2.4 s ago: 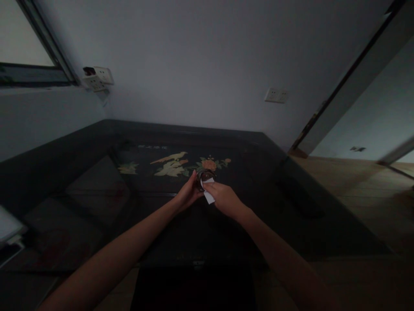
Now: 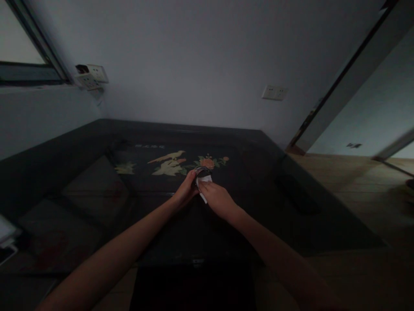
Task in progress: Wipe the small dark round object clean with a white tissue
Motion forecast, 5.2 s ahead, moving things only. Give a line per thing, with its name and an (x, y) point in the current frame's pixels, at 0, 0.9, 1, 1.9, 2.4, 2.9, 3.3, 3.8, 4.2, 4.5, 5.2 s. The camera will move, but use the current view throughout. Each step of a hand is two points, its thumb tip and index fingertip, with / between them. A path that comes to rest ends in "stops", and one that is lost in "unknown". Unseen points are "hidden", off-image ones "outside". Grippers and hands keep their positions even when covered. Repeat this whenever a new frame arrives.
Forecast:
white tissue: (203, 187) (205, 183) (204, 183) (210, 188) (205, 186) (206, 186) (204, 189) (204, 189) (209, 181) (204, 188) (208, 181)

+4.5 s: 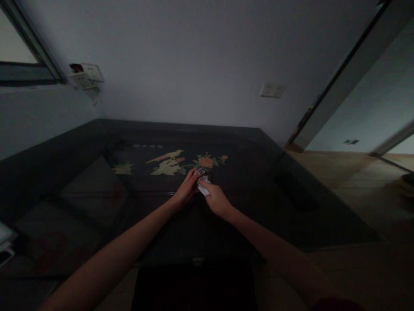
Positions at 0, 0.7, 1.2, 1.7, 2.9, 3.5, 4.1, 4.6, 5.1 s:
right hand: (204, 191)/(193, 184) (203, 189)/(197, 183) (202, 183)/(194, 179) (204, 189)/(197, 185) (204, 190)/(198, 183) (201, 184)/(195, 177) (205, 189)/(197, 183) (202, 187)/(192, 183) (204, 182)/(199, 176)

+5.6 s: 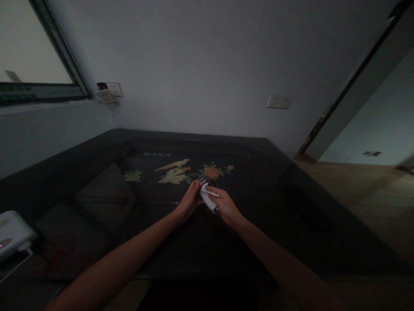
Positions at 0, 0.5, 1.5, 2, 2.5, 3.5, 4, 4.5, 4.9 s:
white tissue: (209, 198) (210, 188) (208, 198) (207, 198) (210, 189) (209, 190) (209, 199) (211, 195) (208, 199)

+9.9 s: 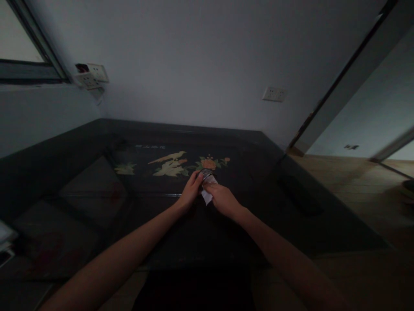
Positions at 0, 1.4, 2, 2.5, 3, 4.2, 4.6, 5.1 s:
white tissue: (208, 192) (215, 179) (211, 186) (211, 190) hidden (213, 188) (216, 186) (213, 189)
left hand: (203, 174)/(204, 173) (209, 183)/(210, 174) (201, 173)/(209, 174) (200, 173)/(209, 175) (200, 173)/(207, 174) (202, 175)/(208, 175) (207, 178)/(210, 174) (206, 176)/(210, 175)
right hand: (212, 193)/(199, 188) (217, 182)/(208, 178) (209, 189)/(200, 184) (211, 193)/(204, 188) unknown

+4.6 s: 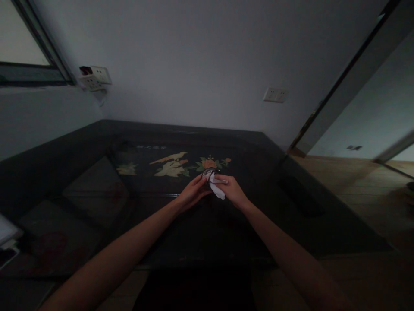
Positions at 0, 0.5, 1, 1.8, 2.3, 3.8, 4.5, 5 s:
right hand: (214, 184)/(207, 181) (214, 191)/(208, 188) (212, 191)/(204, 190) (213, 191)/(207, 188) (211, 188)/(201, 183) (214, 192)/(205, 190) (211, 189)/(202, 181) (213, 191)/(206, 188)

